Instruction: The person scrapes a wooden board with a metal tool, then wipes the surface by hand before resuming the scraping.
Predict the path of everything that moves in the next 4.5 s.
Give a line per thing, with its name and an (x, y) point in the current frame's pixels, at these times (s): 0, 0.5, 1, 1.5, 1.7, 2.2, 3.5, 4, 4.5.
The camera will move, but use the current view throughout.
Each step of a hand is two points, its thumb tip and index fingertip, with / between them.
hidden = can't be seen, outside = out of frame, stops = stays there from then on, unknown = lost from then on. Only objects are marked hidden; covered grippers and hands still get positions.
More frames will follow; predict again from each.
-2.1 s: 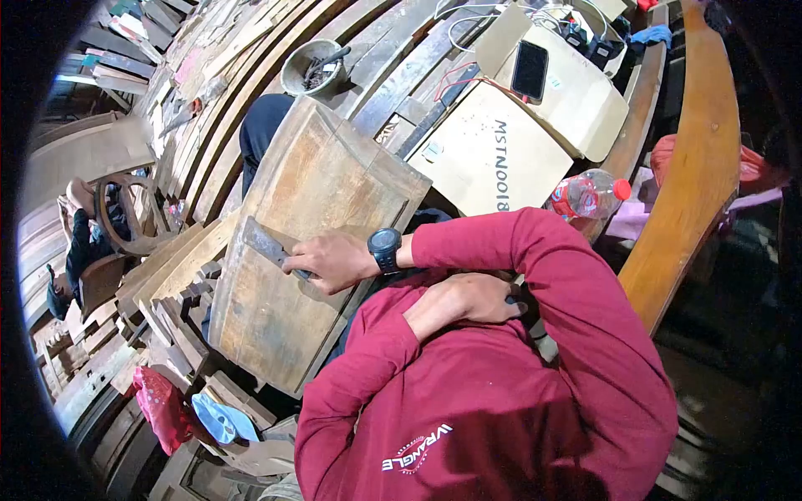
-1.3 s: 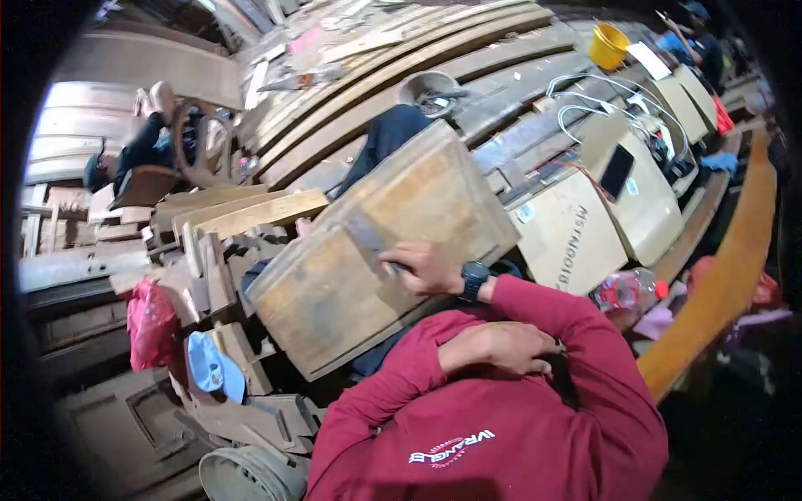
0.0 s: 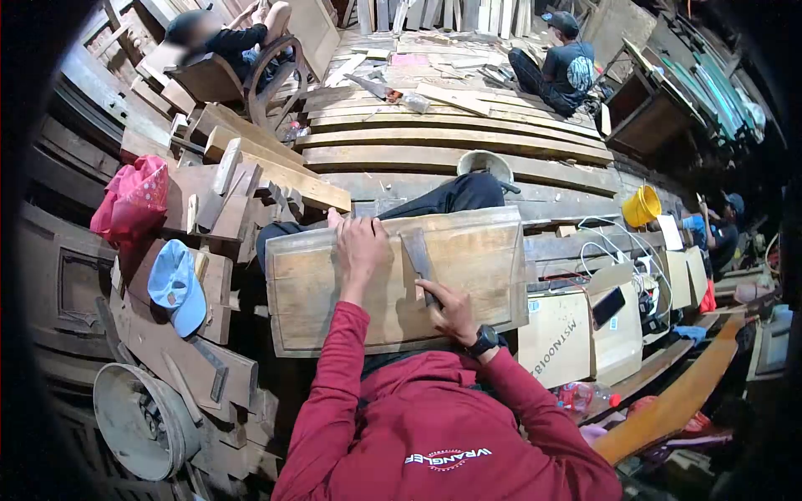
metal scraper with dark handle: (421, 266) (423, 271) (419, 269) (425, 282) (427, 279) (423, 276) (426, 274) (424, 270) (420, 269)
left hand: (376, 220)/(370, 223) (378, 222)/(370, 224) (377, 221)/(369, 222) (378, 220)/(371, 224) (378, 219)/(371, 222) (378, 218)/(372, 222) (379, 219)/(372, 222) (378, 220)/(372, 223) (354, 197)/(352, 186)

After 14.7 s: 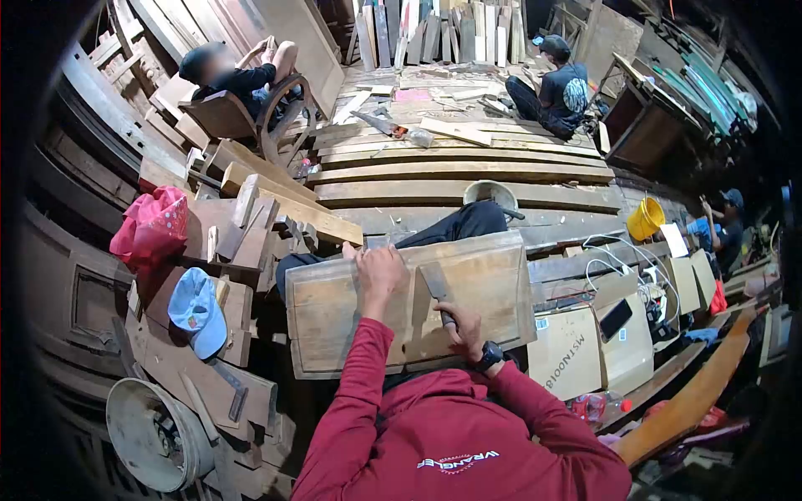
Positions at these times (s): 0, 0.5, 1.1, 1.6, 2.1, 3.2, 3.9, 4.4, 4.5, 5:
right hand: (445, 319)/(436, 304) (441, 323)/(434, 307) (437, 331)/(428, 317) (437, 327)/(430, 313) (434, 330)/(425, 316) (438, 321)/(429, 309) (442, 333)/(431, 319) stops

